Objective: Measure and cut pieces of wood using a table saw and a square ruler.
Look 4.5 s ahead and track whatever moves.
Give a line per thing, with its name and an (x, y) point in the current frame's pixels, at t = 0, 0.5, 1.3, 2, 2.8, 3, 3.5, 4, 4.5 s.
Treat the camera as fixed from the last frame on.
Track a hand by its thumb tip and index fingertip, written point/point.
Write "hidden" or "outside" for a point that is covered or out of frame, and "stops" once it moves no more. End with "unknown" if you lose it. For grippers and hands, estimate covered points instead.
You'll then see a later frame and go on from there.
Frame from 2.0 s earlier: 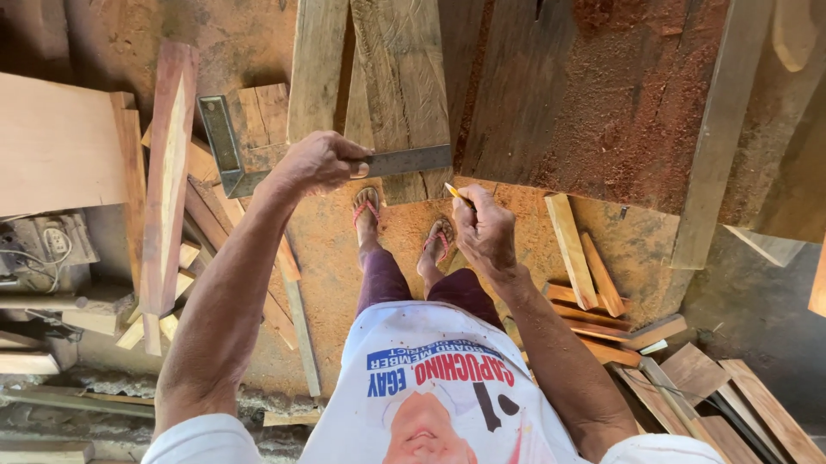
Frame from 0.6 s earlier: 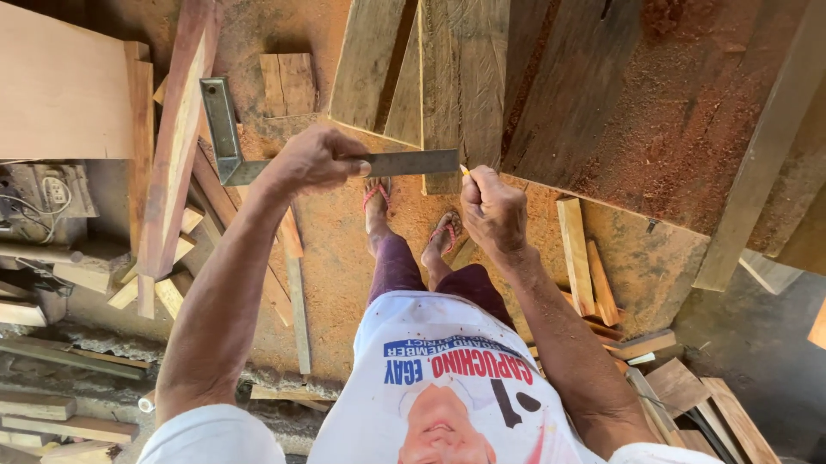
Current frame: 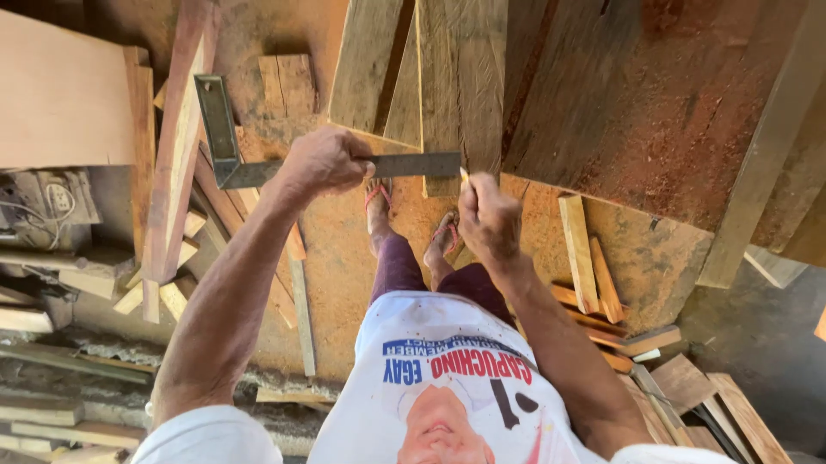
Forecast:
metal try square: (258, 173) (236, 174) outside outside outside outside outside outside outside
short yellow pencil: (465, 175) (491, 170) (478, 88) outside outside outside outside outside outside
left hand: (367, 165)/(369, 167) (351, 158)/(358, 150) outside outside outside outside outside outside outside
right hand: (469, 177)/(468, 185) (501, 176)/(496, 178) (489, 94)/(488, 92) outside outside outside outside outside outside

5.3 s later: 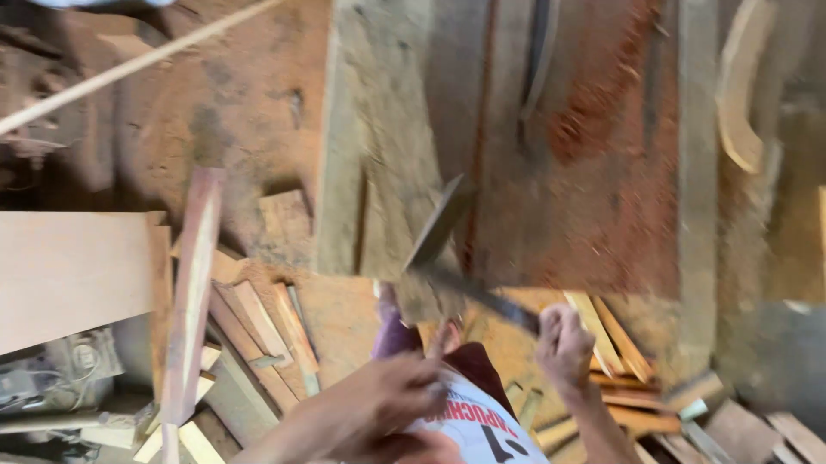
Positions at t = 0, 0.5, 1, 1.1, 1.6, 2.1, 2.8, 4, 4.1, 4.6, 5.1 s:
metal try square: (452, 278) (593, 217) stops
short yellow pencil: hidden hidden hidden hidden (448, 374) (432, 357) (431, 354) stops
long wooden straightedge strip: (698, 161) (681, 175) (711, 172) (648, 184) (384, 199) (379, 197) (379, 207) stops
right hand: (554, 312)/(549, 315) (698, 299)/(697, 301) (722, 354)/(710, 365) (665, 384)/(654, 378) (450, 380)/(458, 380) (429, 368)/(439, 365) (429, 363)/(437, 360) stops

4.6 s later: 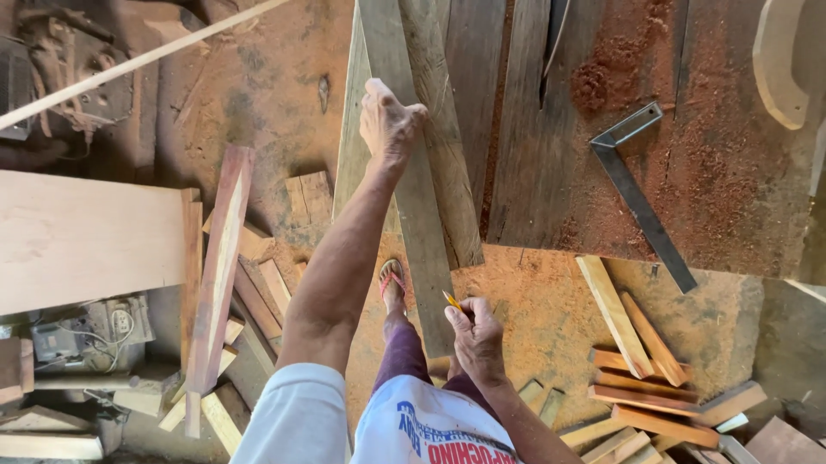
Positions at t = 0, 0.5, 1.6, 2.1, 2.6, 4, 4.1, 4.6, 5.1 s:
short yellow pencil: (452, 300) (453, 300) (451, 144) outside outside (452, 186) (446, 179) (465, 291) (746, 293)
long wooden straightedge strip: (414, 174) (413, 173) (411, 167) (395, 108) (392, 106) (413, 164) (414, 166) (425, 184) (774, 262)
left hand: (411, 109)/(384, 93) (409, 107)/(386, 94) (415, 162)/(387, 95) (402, 146)/(386, 97) (404, 147)/(386, 100) (416, 160)/(397, 122) (418, 155)/(393, 93) (420, 151)/(380, 110) (402, 278)/(413, 281)
right hand: (450, 307)/(458, 309) (450, 308)/(459, 309) (462, 154)/(459, 143) outside outside (464, 194)/(459, 194) (462, 189)/(457, 194) (470, 296)/(461, 309) (744, 303)/(743, 308)

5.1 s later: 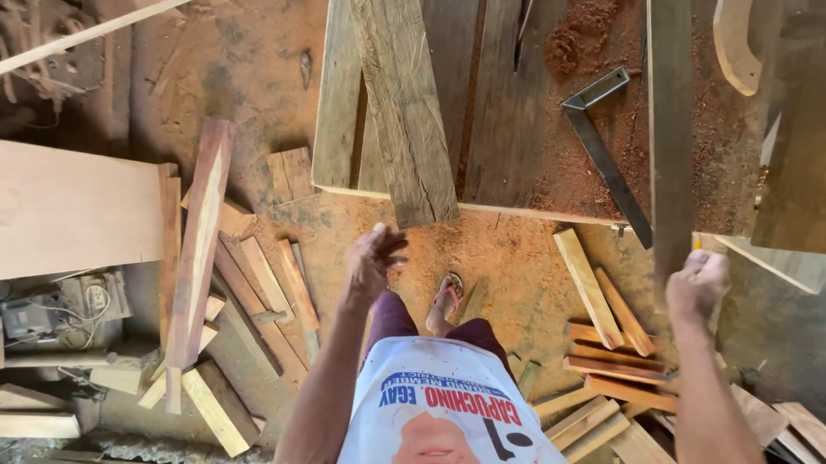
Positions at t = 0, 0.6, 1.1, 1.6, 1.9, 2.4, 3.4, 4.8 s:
short yellow pencil: (698, 244) (670, 178) (624, 160) (637, 176) stops
wide cracked wooden plank: (400, 84) (403, 75) (358, 206) (265, 272) (395, 202) (482, 222) (481, 207) (489, 200)
long wooden straightedge strip: (671, 110) (673, 150) stops
left hand: (378, 227)/(389, 233) (427, 223)/(420, 215) (328, 368)/(321, 331) unknown
right hand: (695, 251)/(695, 258) (680, 185)/(682, 191) (632, 167)/(637, 168) (404, 231)/(396, 179) (443, 305)/(458, 253) (492, 276)/(486, 267) (495, 318)/(502, 300) (497, 317)/(507, 297)

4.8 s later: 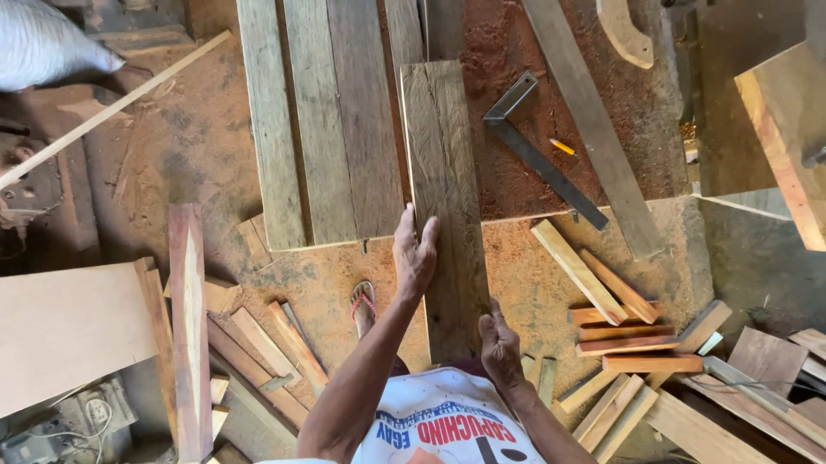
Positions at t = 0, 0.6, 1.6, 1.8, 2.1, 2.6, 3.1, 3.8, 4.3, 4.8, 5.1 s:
wide cracked wooden plank: (445, 206) (461, 209) (477, 231) (473, 240) (431, 248) (497, 240) (453, 220) (448, 227) (449, 223) (459, 233) (454, 233)
left hand: (434, 221)/(411, 203) (457, 192)/(445, 176) (489, 275)/(450, 240) (483, 269)/(450, 235) (414, 233)/(411, 216) (384, 239)/(403, 228) (367, 356)/(346, 330) (435, 333)/(434, 333) (402, 326)/(438, 323) (426, 338)/(446, 326) (441, 356)/(427, 315)
right hand: (483, 317)/(490, 294) (480, 307)/(480, 279) (508, 232)/(548, 196) (545, 220)/(551, 195) (501, 331)/(501, 342) (514, 277)/(505, 270) (477, 219)/(480, 221) (480, 327)/(474, 318) (489, 334)/(484, 312) (498, 334)/(491, 309) (495, 329)/(492, 326)

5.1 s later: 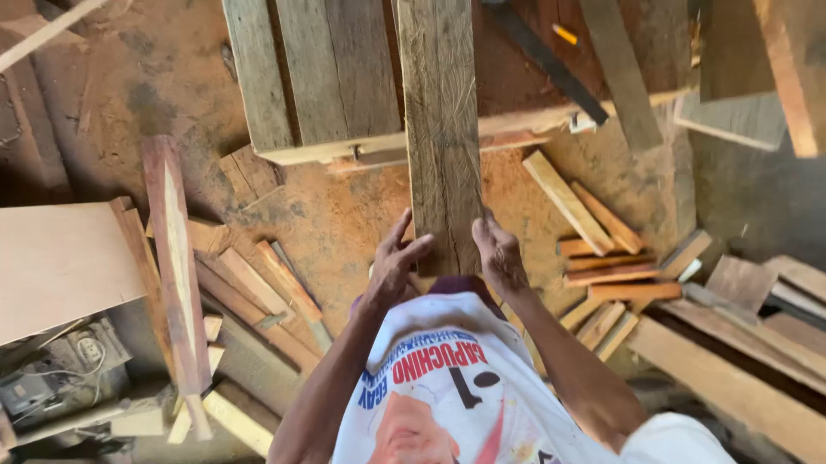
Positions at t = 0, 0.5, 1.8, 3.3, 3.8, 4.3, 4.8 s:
metal try square: (529, 43) (529, 43) (529, 43) (529, 43) (529, 43) (529, 43) (518, 71)
wide cracked wooden plank: (441, 122) (442, 135) (442, 94) (458, 99) (449, 105) (425, 135) (345, 69)
left hand: (427, 240)/(413, 210) (436, 236)/(414, 219) (432, 204)/(419, 188) (429, 213)/(443, 203) (420, 219)/(434, 233) (420, 240)/(420, 242) (369, 155)/(382, 159)
right hand: (482, 226)/(479, 230) (478, 239)/(473, 219) (484, 206)/(480, 193) (504, 225)/(492, 198) (486, 235)/(480, 208) (459, 258)/(454, 226) (586, 136)/(566, 141)

